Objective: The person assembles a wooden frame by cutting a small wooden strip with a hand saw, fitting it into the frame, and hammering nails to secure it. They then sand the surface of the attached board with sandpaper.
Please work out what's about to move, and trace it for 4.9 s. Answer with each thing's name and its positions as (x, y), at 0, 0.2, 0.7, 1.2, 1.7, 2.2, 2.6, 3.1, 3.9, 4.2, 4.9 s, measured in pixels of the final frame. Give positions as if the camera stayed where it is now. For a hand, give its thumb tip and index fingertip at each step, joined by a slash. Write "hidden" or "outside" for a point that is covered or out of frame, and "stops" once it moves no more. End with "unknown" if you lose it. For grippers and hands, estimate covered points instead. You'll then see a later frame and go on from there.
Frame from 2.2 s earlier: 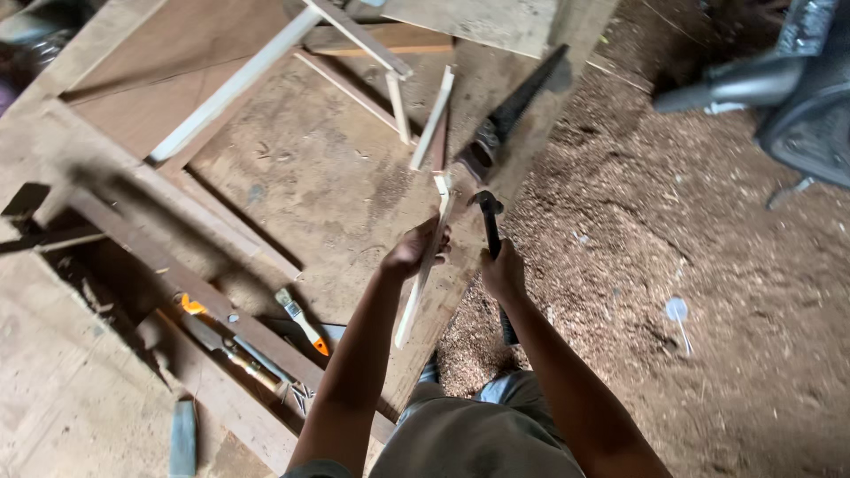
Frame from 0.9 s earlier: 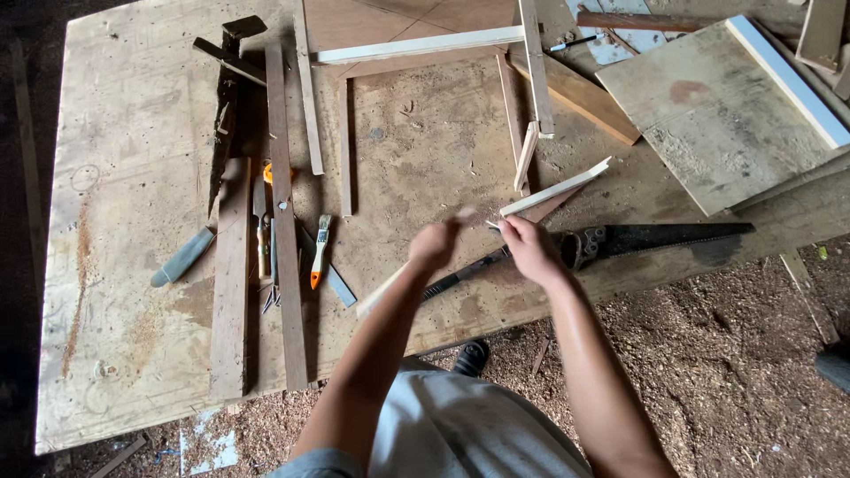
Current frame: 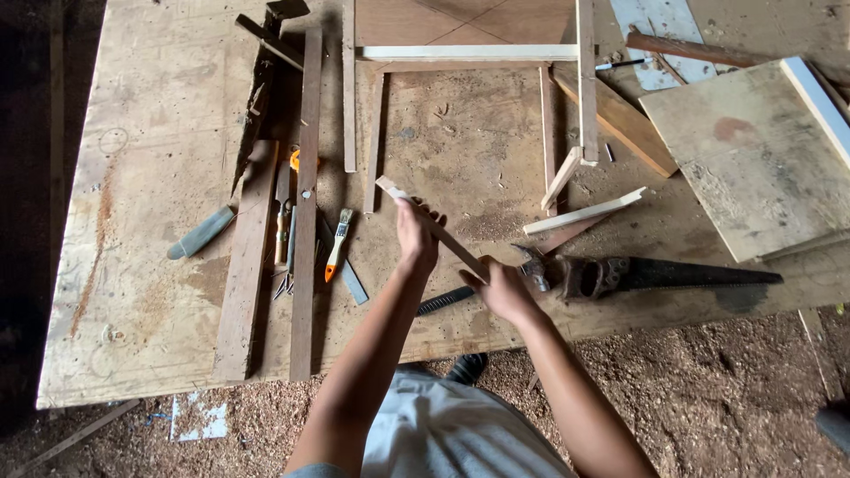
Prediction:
pale wooden strip: (436, 231) (420, 223) (445, 201) (407, 192) (365, 176) (371, 198) (432, 206) (413, 200) (333, 175) (322, 171) (311, 152)
black claw hammer: (481, 288) (481, 288) (481, 288) (481, 288) (481, 288) (481, 288) (487, 294) (461, 280) (443, 207) stops
left hand: (400, 201)/(420, 206) (379, 199)/(400, 200) (406, 212)/(412, 218) (401, 207)/(406, 215) (362, 208)/(364, 213) (380, 208)/(368, 215) (429, 221)/(427, 213) (412, 214)/(410, 212) (335, 159)/(346, 176) (306, 138)/(340, 154) (322, 149)/(317, 156)
right hand: (463, 273)/(469, 274) (464, 255)/(469, 256) (452, 248)/(459, 254) (412, 236)/(424, 233) (388, 220)/(394, 208) (385, 246)/(394, 245) (493, 268)/(493, 299) (463, 263)/(466, 285) (376, 170)/(380, 160) (371, 209)/(392, 221) (377, 219)/(393, 220)

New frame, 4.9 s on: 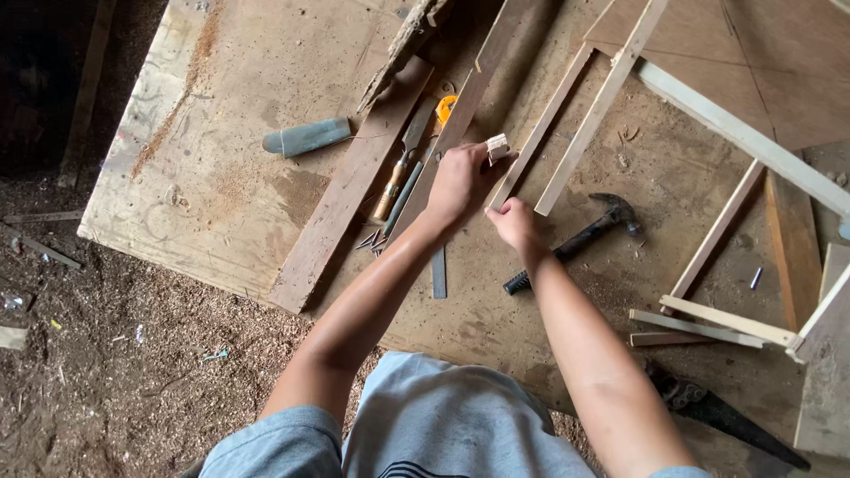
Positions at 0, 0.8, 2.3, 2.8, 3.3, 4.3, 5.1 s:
pale wooden strip: (491, 154) (508, 159) (509, 178) (482, 175) (524, 256) (601, 362) (676, 405)
hand saw with wooden handle: (724, 417) (724, 417) (724, 417) (724, 417) (724, 417) (724, 417) outside
left hand: (509, 161)/(494, 159) (508, 166)/(495, 161) (525, 180)/(516, 183) (495, 154)/(492, 157) (537, 242)/(546, 252) (634, 379)/(619, 368) (688, 431)/(697, 426)
right hand: (485, 211)/(500, 217) (490, 217)/(499, 212) (545, 169)/(530, 182) (538, 223)/(535, 226) (589, 339)/(608, 308) (659, 382)/(649, 372) outside

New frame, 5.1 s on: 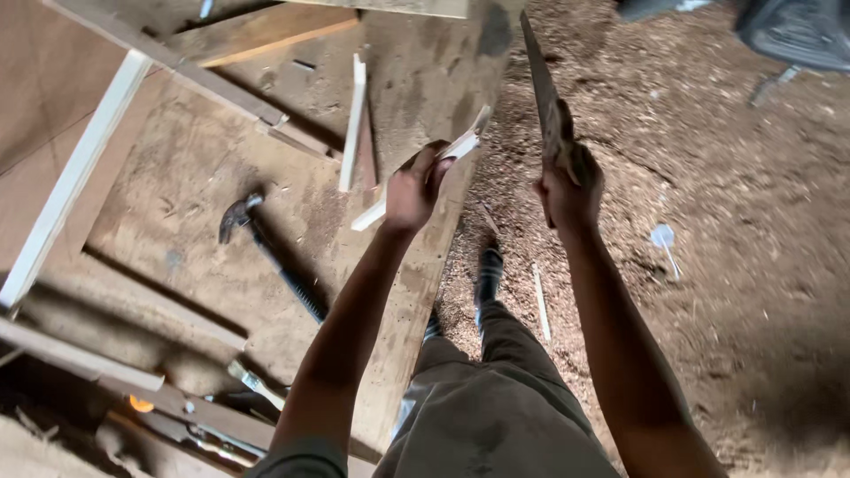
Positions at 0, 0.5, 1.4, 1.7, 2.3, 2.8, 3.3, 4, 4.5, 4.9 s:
pale wooden strip: (422, 174) (422, 160) (422, 156) (428, 145) (424, 148) (420, 156) (424, 153) (432, 162) (427, 170) (424, 172)
hand saw with wooden handle: (551, 117) (515, 171) (491, 180) (495, 182) (490, 175) (504, 173) (494, 176) (495, 180) (493, 180) (491, 173)
left hand: (448, 160)/(445, 144) (464, 158)/(474, 154) (471, 145)/(467, 144) (482, 134)/(471, 136) (479, 144)/(468, 151) (475, 164)/(474, 158) (477, 146)/(473, 152) (474, 148)/(472, 144) (476, 150)/(477, 143) (468, 137)/(455, 137)
right hand: (544, 162)/(550, 156) (506, 240)/(508, 244) (477, 241)/(478, 241) (480, 241)/(476, 249) (470, 229)/(475, 227) (486, 234)/(484, 236) (477, 235)/(475, 238) (471, 240)/(476, 240) (470, 237)/(476, 239) (472, 232)/(476, 234)

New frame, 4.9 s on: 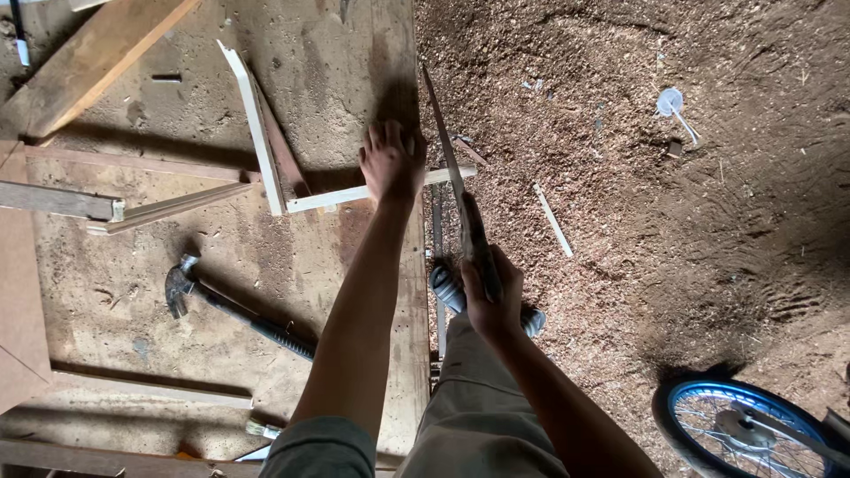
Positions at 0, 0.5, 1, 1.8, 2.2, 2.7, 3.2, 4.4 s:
pale wooden strip: (377, 190) (379, 194) (374, 195) (384, 198) (388, 203) (382, 202) (370, 205) (375, 209)
hand saw with wooden handle: (460, 189) (463, 192) (452, 193) (464, 189) (473, 194) (474, 200) (446, 193) (457, 215)
left hand: (412, 132)/(396, 135) (410, 133)/(396, 133) (409, 134)/(402, 141) (417, 138)/(404, 133) (418, 142)/(405, 139) (416, 148)/(410, 149) (399, 155)/(389, 147) (398, 156)/(391, 149)
right hand: (463, 264)/(467, 262) (468, 263)/(471, 261) (460, 264)/(468, 268) (476, 260)/(474, 259) (477, 254)/(483, 245) (481, 257)/(494, 256) (466, 234)/(468, 243) (479, 278)/(491, 286)

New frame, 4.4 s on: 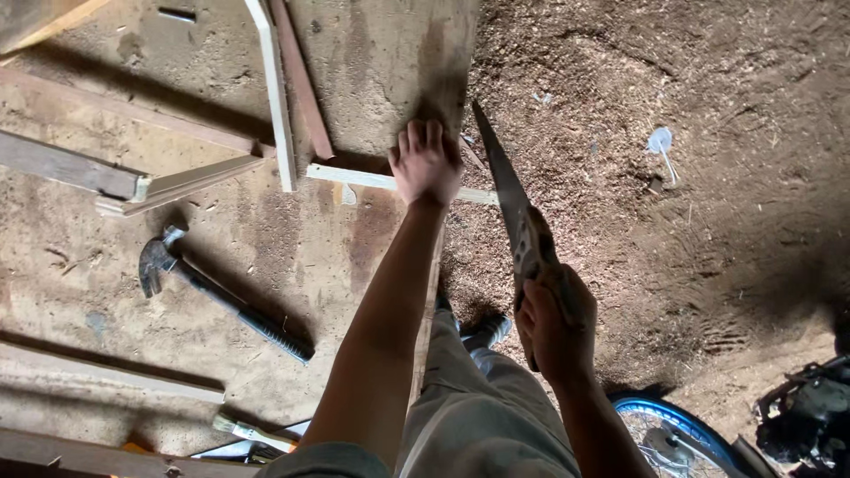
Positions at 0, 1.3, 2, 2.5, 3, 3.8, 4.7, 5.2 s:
pale wooden strip: (404, 185) (400, 184) (401, 181) (401, 181) (402, 181) (389, 189) (389, 186) (381, 164)
hand saw with wooden handle: (519, 219) (513, 238) (511, 236) (514, 229) (518, 227) (491, 198) (483, 180) (488, 195)
left hand: (444, 136)/(435, 126) (442, 137)/(432, 128) (443, 133)/(434, 128) (442, 133)/(435, 128) (442, 130)/(434, 127) (442, 132)/(430, 124) (441, 161)/(432, 160) (416, 138)/(402, 153)
right hand: (528, 288)/(540, 299) (521, 309)/(526, 316) (516, 306)/(523, 314) (513, 303)/(520, 309) (522, 297)/(526, 301) (475, 247)/(477, 254) (479, 254)/(473, 252) (489, 276)/(484, 270)

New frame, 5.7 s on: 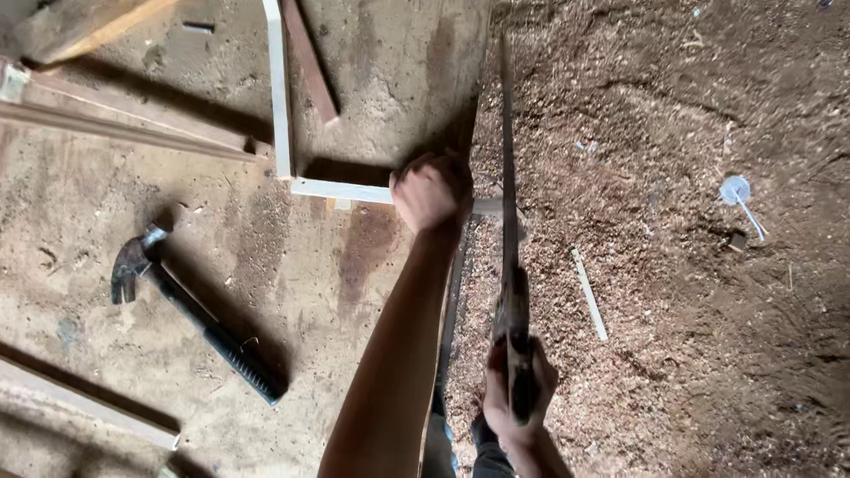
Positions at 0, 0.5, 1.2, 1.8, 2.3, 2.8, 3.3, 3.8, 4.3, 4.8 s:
pale wooden strip: (401, 197) (395, 189) (396, 198) (392, 195) (397, 196) (401, 204) (392, 208) (392, 203) (388, 205) (376, 299)
hand saw with wooden handle: (511, 246) (505, 234) (511, 250) (510, 238) (508, 206) (516, 254) (500, 250) (508, 244) (508, 228) (598, 308)
left hand: (437, 166)/(436, 187) (445, 150)/(444, 177) (438, 145)/(447, 175) (444, 153)/(443, 175) (439, 148)/(447, 172) (438, 166)/(429, 173) (449, 153)/(447, 183) (444, 151)/(438, 191) (430, 151)/(435, 188) (436, 279)/(429, 262)
right hand: (489, 358)/(508, 342) (500, 351)/(511, 326) (502, 348)/(512, 338) (512, 342)/(524, 328) (499, 324)/(494, 311) (489, 330)/(499, 315) (509, 335)/(501, 329) (513, 363)/(522, 343) (502, 338)/(521, 332) (612, 403)/(617, 403)

